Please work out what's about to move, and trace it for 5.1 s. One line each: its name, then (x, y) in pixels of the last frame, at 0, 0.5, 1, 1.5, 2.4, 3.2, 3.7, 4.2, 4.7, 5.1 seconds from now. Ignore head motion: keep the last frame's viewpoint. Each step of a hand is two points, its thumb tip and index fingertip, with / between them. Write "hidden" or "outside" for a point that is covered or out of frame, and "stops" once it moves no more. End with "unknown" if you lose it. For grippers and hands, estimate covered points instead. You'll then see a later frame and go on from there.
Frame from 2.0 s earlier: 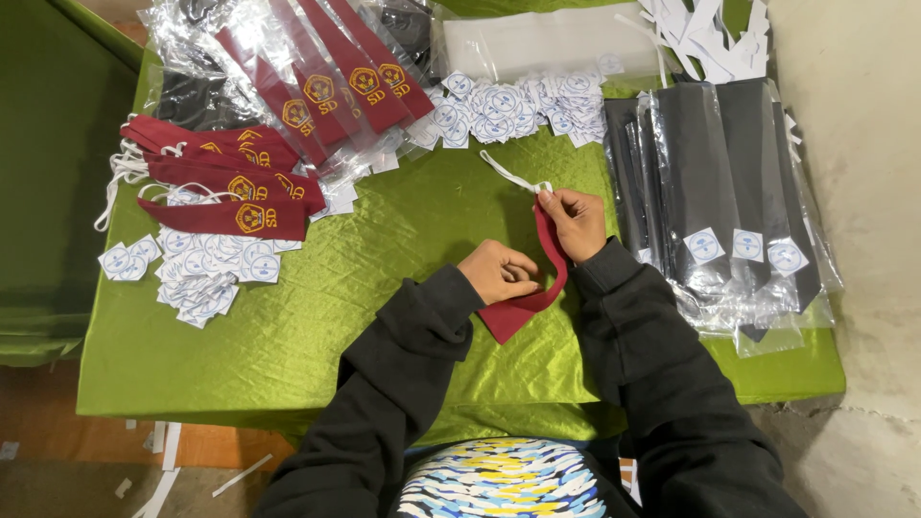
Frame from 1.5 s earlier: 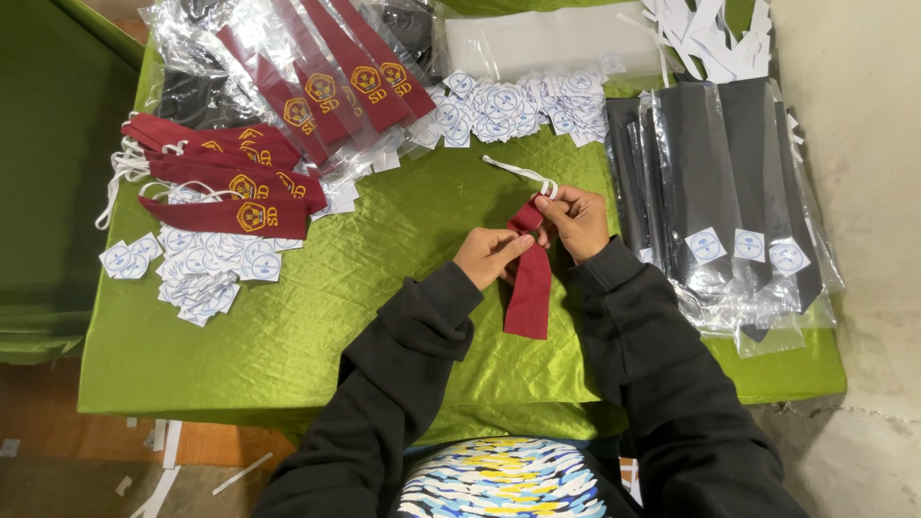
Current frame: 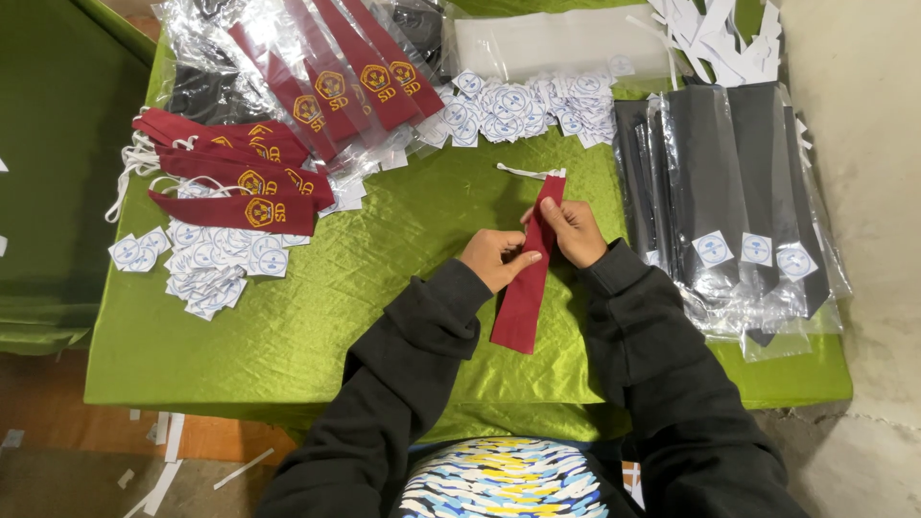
red tie with gold SD emblem: (531, 265) (535, 242) (542, 214) (544, 208) (532, 180) (517, 187) (519, 221) (516, 226) (532, 244) (528, 259)
left hand: (538, 249)/(517, 262) (540, 251)/(513, 268) (533, 241)/(527, 261) (533, 239)/(516, 258) (526, 233)/(523, 253) (518, 223)/(515, 206) (529, 248)/(525, 252) (527, 227)/(532, 228) (538, 249)/(535, 262) (533, 241)/(517, 256)
right hand: (536, 200)/(534, 224) (534, 206)/(535, 233) (523, 208)/(532, 231) (537, 204)/(544, 237) (523, 216)/(531, 234) (520, 240)/(508, 225) (527, 216)/(525, 173) (530, 209)/(530, 214) (524, 210)/(527, 229) (525, 210)/(527, 231)

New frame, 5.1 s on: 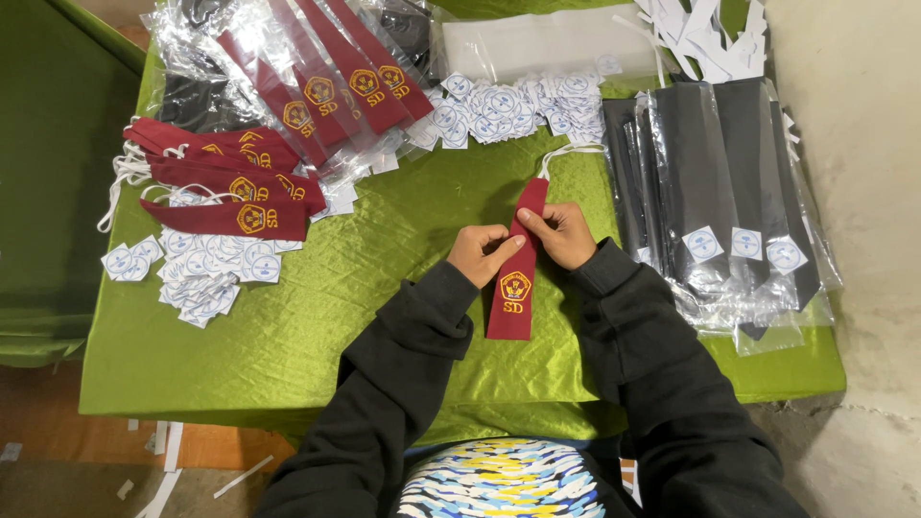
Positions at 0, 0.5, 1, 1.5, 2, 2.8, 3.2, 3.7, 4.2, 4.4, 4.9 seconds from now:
red tie with gold SD emblem: (520, 259) (514, 279) (512, 295) (506, 298) (512, 288) (525, 252) (529, 232) (525, 225) (516, 205) (516, 203) (495, 205)
left hand: (524, 241)/(509, 257) (519, 247)/(514, 255) (518, 248)/(514, 256) (516, 232)/(502, 257) (523, 241)/(511, 257) (523, 242)/(508, 264) (526, 246)/(512, 262) (524, 248)/(507, 261) (522, 236)/(510, 267) (528, 247)/(518, 265) (510, 228)/(500, 197)
right hand: (515, 211)/(518, 231) (519, 208)/(520, 217) (523, 205)/(532, 236) (525, 206)/(531, 236) (521, 209)/(532, 233) (518, 207)/(521, 230) (526, 205)/(536, 238) (519, 204)/(530, 231) (523, 207)/(529, 233) (523, 205)/(529, 235) (504, 247)/(517, 255)

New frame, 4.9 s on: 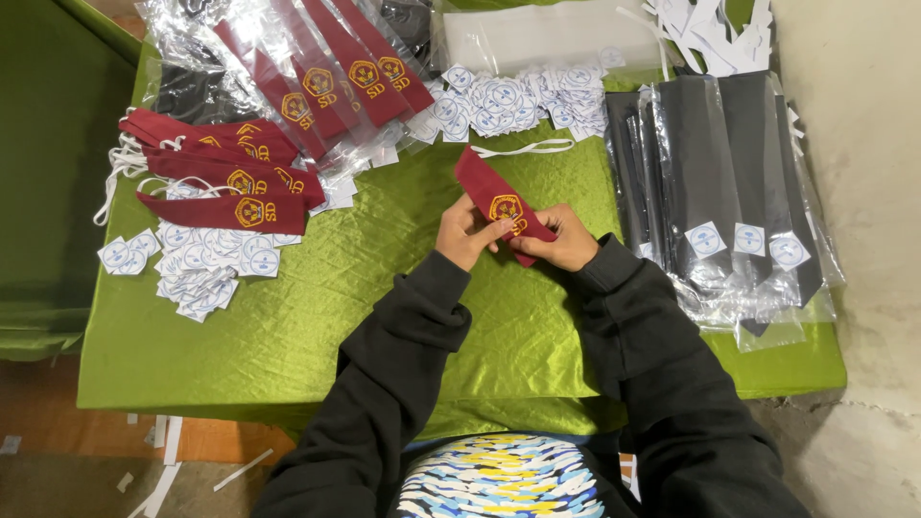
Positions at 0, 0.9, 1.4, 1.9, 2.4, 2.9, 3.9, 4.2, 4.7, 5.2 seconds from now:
red tie with gold SD emblem: (497, 199) (510, 204) (509, 215) stops
clear plastic sleeve: hidden hidden hidden hidden hidden hidden (498, 74) (491, 111) stops
left hand: (512, 223)/(502, 190) (294, 199)/(299, 182) (314, 187)/(288, 172) (485, 214)/(483, 199) stops
right hand: (505, 242)/(518, 249) (572, 183)/(593, 199) (569, 195)/(592, 189) (578, 144)/(580, 139) (527, 75)/(522, 57) (513, 79)/(517, 78) (522, 81)/(506, 71) (532, 88)/(516, 74) (540, 134)/(546, 131) (555, 128)/(519, 104)

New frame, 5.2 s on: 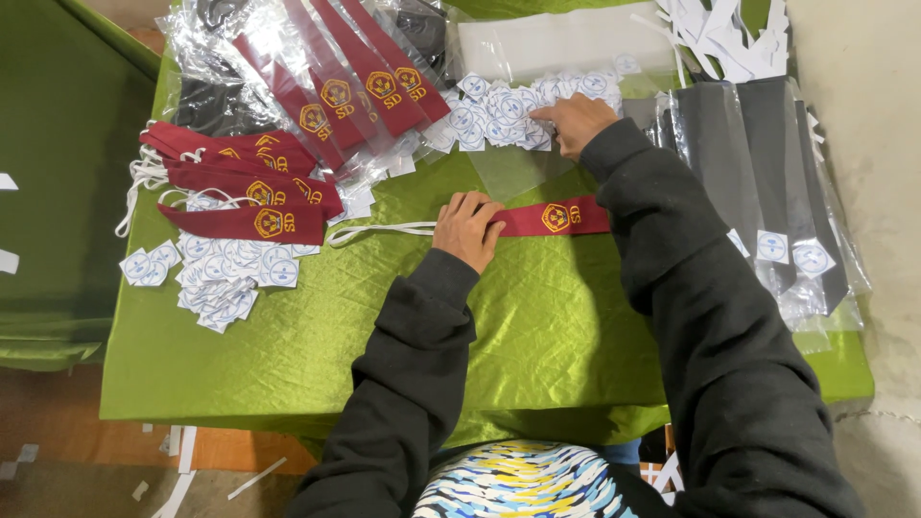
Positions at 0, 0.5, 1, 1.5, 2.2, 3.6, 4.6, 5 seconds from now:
red tie with gold SD emblem: (528, 220) (528, 220) (528, 220) (528, 220) (501, 223) (501, 255) (521, 251) (527, 265)
clear plastic sleeve: (507, 118) (533, 123) (513, 77) (516, 96) stops
left hand: (500, 222)/(499, 210) (500, 223)/(499, 209) (500, 220)/(499, 209) (493, 215)/(488, 202) (477, 226)/(441, 209) (472, 207)/(474, 182) (536, 262)/(556, 271) (545, 287)/(538, 298)
right hand: (569, 135)/(532, 111) (567, 123)/(567, 122) (541, 41)/(536, 40) (535, 71)/(542, 57) (507, 214)/(514, 201) (493, 220)/(504, 217) (522, 162)/(524, 162) (527, 175)/(528, 175)

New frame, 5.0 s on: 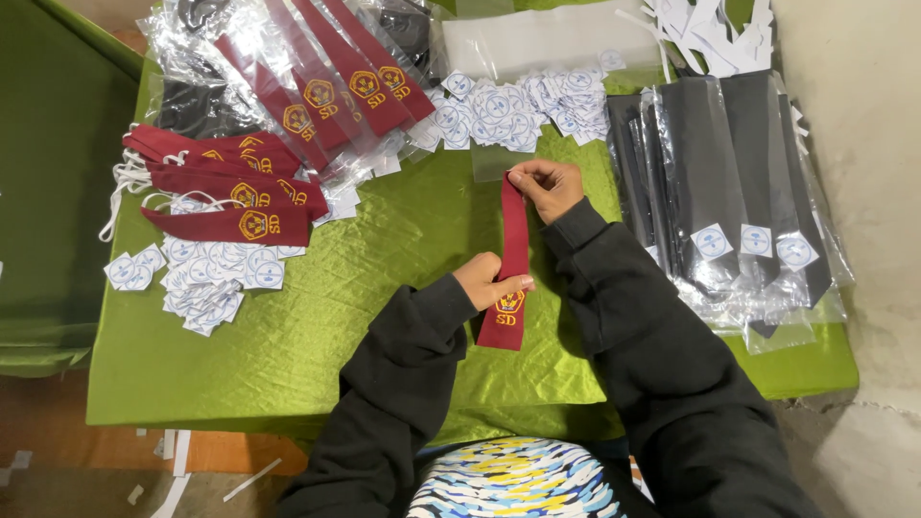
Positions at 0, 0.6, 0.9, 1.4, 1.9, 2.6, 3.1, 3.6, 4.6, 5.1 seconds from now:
clear plastic sleeve: (495, 92) (495, 92) (495, 92) (495, 92) (495, 94) (493, 97) (488, 103) stops
left hand: (531, 283)/(525, 295) (501, 194)/(495, 176) (500, 192)/(496, 178) (481, 177)/(457, 173) (472, 161)/(466, 162) (482, 161)/(471, 166) (483, 172)/(471, 166) (475, 178)/(468, 162) (527, 326)/(507, 287) (545, 357)/(524, 306)
right hand: (512, 172)/(514, 172) (510, 171)/(510, 170) (509, 181)/(512, 167) (534, 176)/(538, 165) (519, 172)/(525, 153) (517, 165)/(526, 160) (521, 160)/(524, 160) (520, 164)/(523, 164) (516, 168)/(521, 171) (515, 169)/(519, 172)

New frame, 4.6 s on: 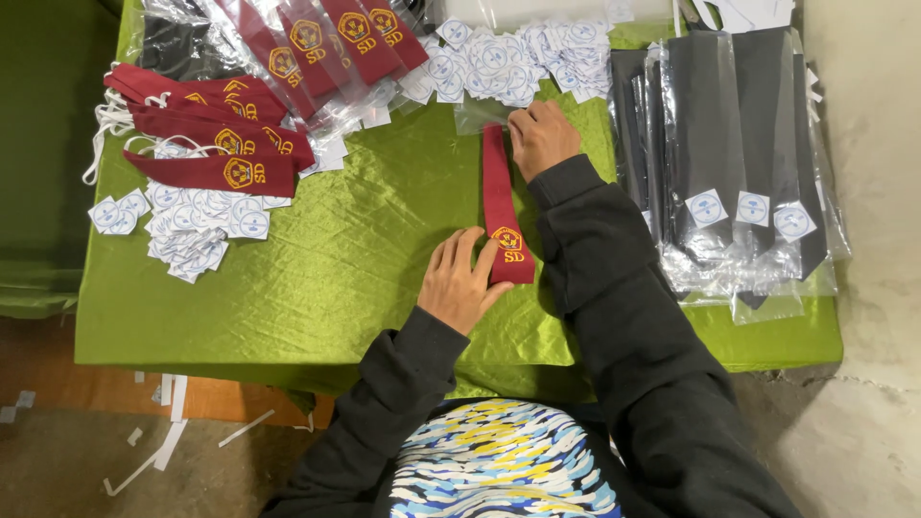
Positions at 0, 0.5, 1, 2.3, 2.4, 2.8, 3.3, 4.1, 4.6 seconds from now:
red tie with gold SD emblem: (499, 209) (502, 210) (498, 196) (496, 186) (494, 184) (487, 149) (479, 140) (478, 203) (471, 213)
clear plastic sleeve: (484, 55) (479, 55) (480, 57) (486, 120) (486, 133) (483, 146) (483, 142) (476, 205) (470, 212)
left hand: (512, 285)/(493, 245) (528, 316)/(510, 265) (519, 294)/(506, 251) (502, 271)/(475, 273) (500, 266)/(473, 268) (495, 229)/(474, 221) (483, 222)/(473, 232) (330, 212)/(319, 196) (377, 210)/(371, 209)
right hand: (511, 123)/(517, 127) (510, 125)/(515, 127) (511, 124)/(516, 126) (522, 189)/(526, 196) (523, 204)/(526, 210) (525, 221)/(526, 225) (516, 227)/(527, 230) (548, 184)/(555, 181) (563, 182)/(567, 192)

